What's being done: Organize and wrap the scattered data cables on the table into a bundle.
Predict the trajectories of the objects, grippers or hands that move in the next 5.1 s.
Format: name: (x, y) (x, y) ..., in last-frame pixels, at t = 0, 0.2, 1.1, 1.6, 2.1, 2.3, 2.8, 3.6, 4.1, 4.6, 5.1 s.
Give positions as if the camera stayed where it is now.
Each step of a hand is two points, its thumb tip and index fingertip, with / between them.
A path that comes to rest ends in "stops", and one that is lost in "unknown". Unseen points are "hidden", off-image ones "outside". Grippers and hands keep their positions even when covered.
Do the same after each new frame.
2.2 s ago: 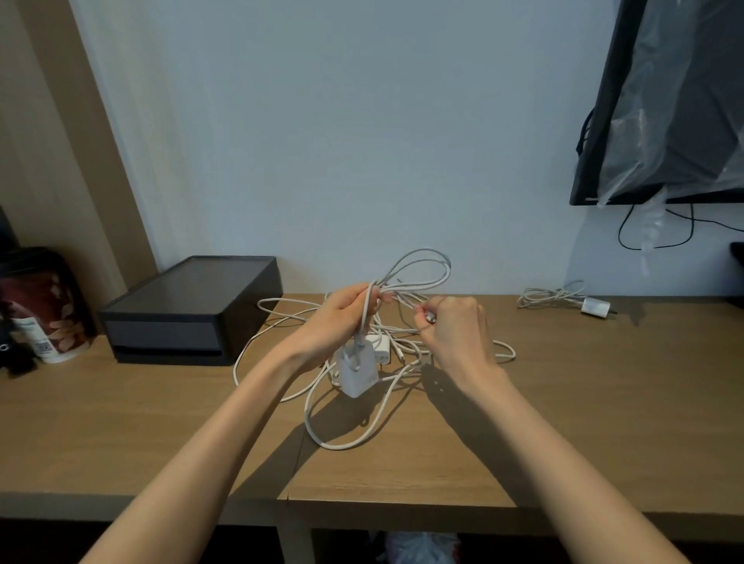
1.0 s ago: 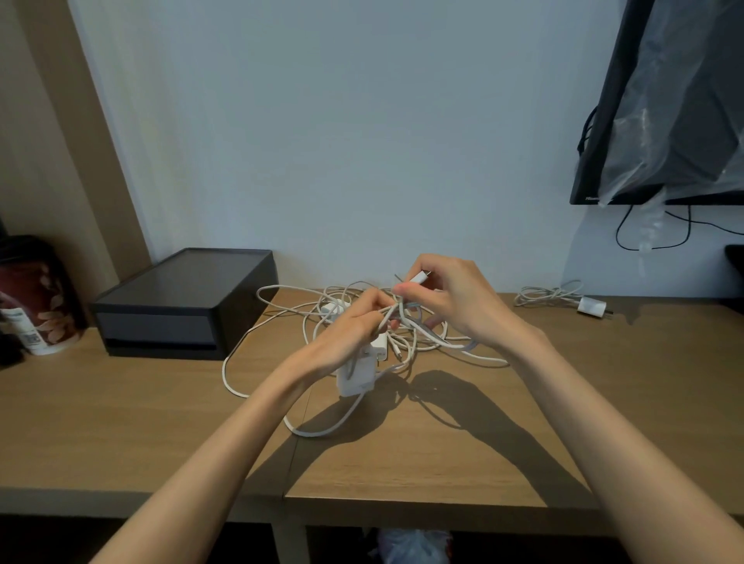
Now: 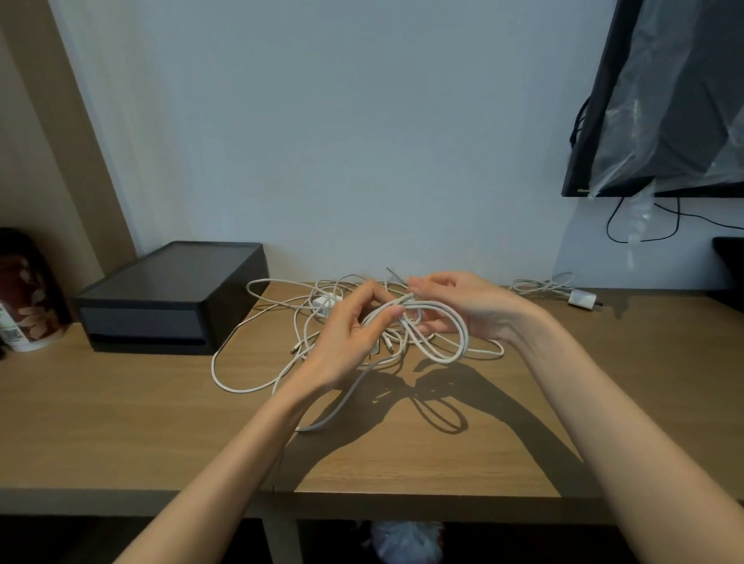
large white charger with thick looped cable: (401, 316) (406, 314) (348, 372) (351, 368) (362, 351) (369, 333) (398, 311) (341, 364) (336, 369) (340, 371) (333, 369)
left hand: (400, 306)/(396, 311) (404, 304)/(397, 307) (391, 299)/(386, 306) (400, 302)/(395, 303) (399, 293)/(393, 287) (393, 288)/(395, 277) (383, 317)/(386, 303) (444, 367)/(427, 337) (439, 372)/(423, 350) (431, 350)/(410, 337) (410, 332)/(408, 339)
right hand: (402, 284)/(402, 299) (404, 281)/(408, 293) (389, 317)/(388, 309) (404, 307)/(401, 301) (408, 290)/(417, 275) (395, 285)/(422, 254) (400, 309)/(395, 296) (436, 363)/(429, 338) (438, 353)/(425, 335) (436, 350)/(427, 334) (428, 343)/(429, 327)

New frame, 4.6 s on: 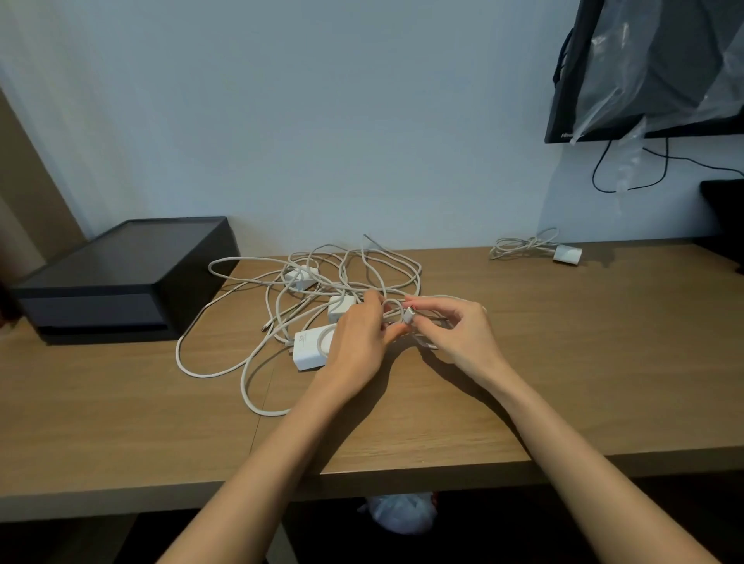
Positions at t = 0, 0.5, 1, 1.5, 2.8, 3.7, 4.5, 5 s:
large white charger with thick looped cable: (313, 347) (306, 345) (298, 349) (297, 353) (294, 356) (288, 359) (324, 366) (316, 368)
left hand: (409, 318)/(387, 306) (386, 300)/(385, 308) (383, 302)/(380, 310) (370, 290)/(373, 299) (361, 295)/(366, 298) (369, 295)/(369, 298) (369, 306)/(376, 307) (371, 307)/(376, 306)
right hand: (415, 318)/(403, 302) (406, 311)/(406, 294) (401, 314)/(399, 303) (382, 311)/(380, 289) (374, 310)/(370, 290) (375, 314)/(367, 296) (370, 314)/(373, 301) (373, 314)/(369, 316)

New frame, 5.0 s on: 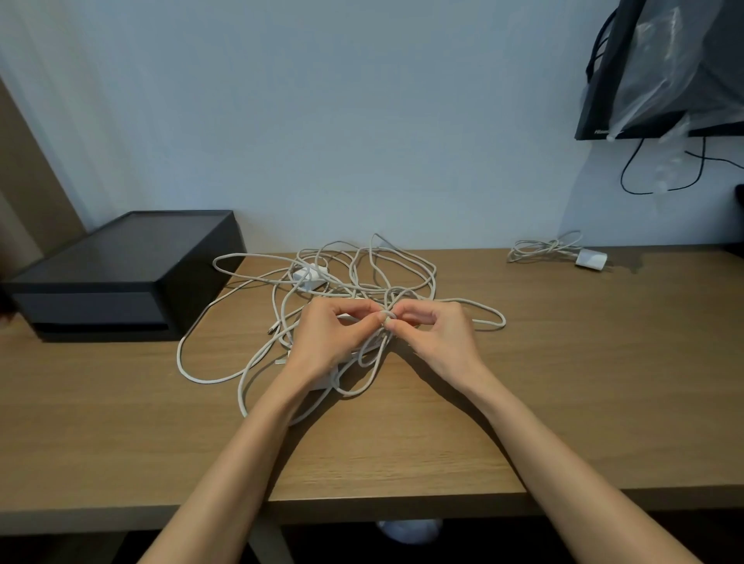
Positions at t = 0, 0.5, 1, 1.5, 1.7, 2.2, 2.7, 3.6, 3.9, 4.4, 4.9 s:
large white charger with thick looped cable: (325, 378) (290, 361) (289, 359) (288, 357) (288, 359) (288, 359) (287, 354) (359, 347) (313, 349) (317, 337) (309, 361)
left hand: (387, 314)/(391, 313) (384, 319)/(386, 306) (381, 319)/(383, 308) (383, 307)/(385, 304) (385, 330)/(382, 311) (378, 334)/(377, 319) (379, 343)/(383, 327) (349, 330)/(353, 309) (336, 372)/(328, 315) (332, 355)/(338, 313) (317, 369)/(326, 331)
right hand: (387, 321)/(384, 323) (387, 321)/(385, 324) (387, 322)/(386, 328) (387, 318)/(391, 313) (389, 323)/(391, 315) (416, 314)/(387, 294) (401, 342)/(399, 333) (382, 357)/(377, 328) (371, 333)/(370, 308) (376, 321)/(378, 297) (382, 363)/(383, 341)

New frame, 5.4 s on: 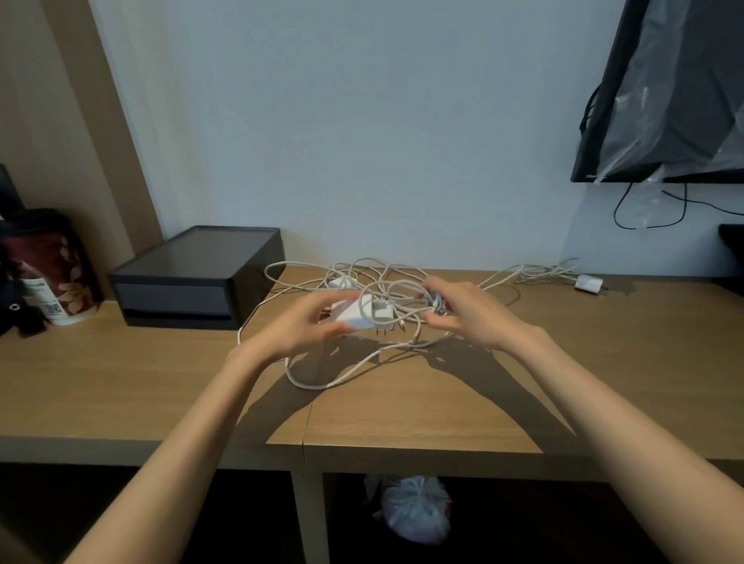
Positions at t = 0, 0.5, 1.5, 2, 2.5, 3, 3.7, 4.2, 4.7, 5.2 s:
large white charger with thick looped cable: (355, 313) (410, 276) (557, 297) (552, 289) (546, 289) stops
white charger with thin cable: (382, 315) (382, 315) (382, 315) (382, 315) (382, 315) (382, 315) (383, 318) (421, 322) (430, 321) (461, 289)
white charger with long tangled cable: (341, 285) (341, 285) (341, 285) (341, 285) (341, 285) (341, 285) (341, 285) (341, 285) (341, 285) (352, 295)
left hand: (351, 323)/(363, 289) (409, 283)/(420, 250) (553, 302)/(555, 283) (548, 296)/(546, 273) (551, 268)/(550, 243) (398, 274)/(403, 256) (350, 311)/(351, 283) (358, 313)/(363, 282) (383, 306)/(383, 320) (337, 275)/(348, 287)
right hand: (419, 314)/(420, 305) (481, 285)/(490, 254) (610, 302)/(612, 284) (595, 292)/(597, 275) (595, 275)/(585, 263) (470, 291)/(456, 283) (372, 324)/(371, 299) (417, 334)/(415, 302) (418, 322)/(415, 303) (461, 270)/(449, 267)

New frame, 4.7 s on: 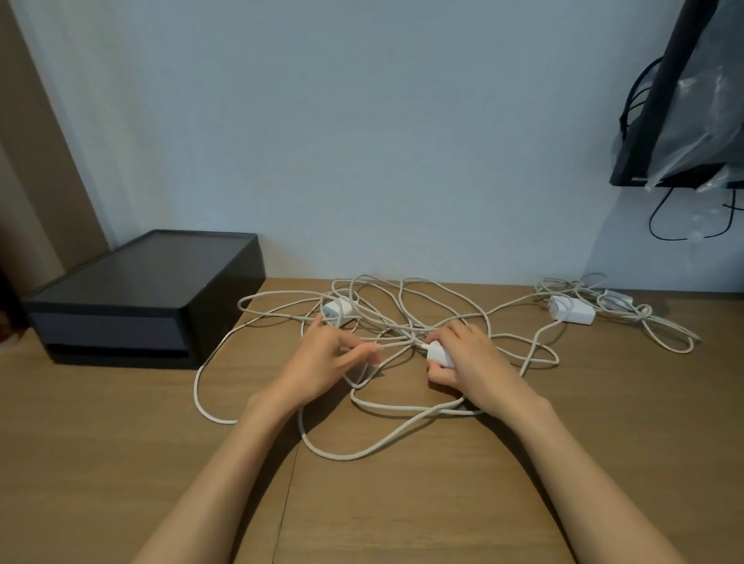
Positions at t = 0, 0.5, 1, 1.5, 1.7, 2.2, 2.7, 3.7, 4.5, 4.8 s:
white charger with thin cable: (441, 355) (480, 318) (449, 345) (436, 357) (437, 352) (437, 337) (434, 319) (410, 330) (373, 298) (376, 302)
white charger with long tangled cable: (339, 310) (344, 317) (345, 317) (371, 318) (373, 321) (319, 332) (341, 357) (351, 371) (343, 351) (343, 351)
left hand: (384, 345)/(384, 361) (326, 302)/(339, 316) (363, 333)/(366, 323) (382, 323)/(386, 292) (386, 329)/(386, 308) (385, 313)/(388, 323) (386, 319)/(401, 316) (400, 323)/(392, 316) (372, 307)/(378, 292) (377, 311)/(386, 299)
right hand: (426, 359)/(422, 333) (483, 296)/(467, 291) (425, 353)/(420, 338) (415, 365)/(409, 339) (416, 359)/(412, 332) (418, 348)/(434, 316) (413, 338)/(442, 306) (411, 353)/(419, 319) (400, 347)/(391, 304) (406, 349)/(384, 309)

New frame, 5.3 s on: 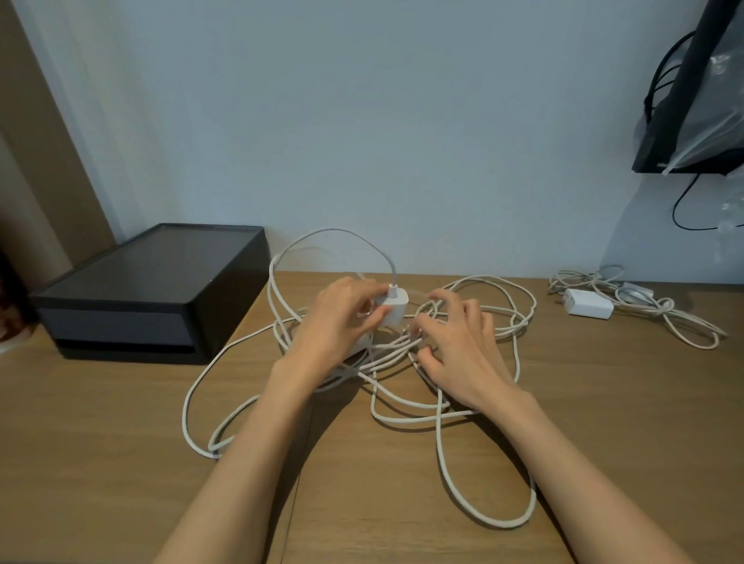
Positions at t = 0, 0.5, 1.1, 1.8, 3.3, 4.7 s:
white charger with thin cable: (392, 305) (422, 294) (509, 223) (432, 308) (485, 221) (486, 212)
left hand: (391, 308)/(398, 290) (408, 293)/(404, 279) (353, 277)/(359, 276) (331, 148)/(346, 176) (396, 228)/(404, 233) (425, 194)/(420, 219)
right hand: (423, 345)/(415, 333) (419, 290)/(414, 274) (513, 218)/(506, 202) (392, 315)/(410, 292) (463, 222)/(477, 199) (450, 209)/(470, 205)

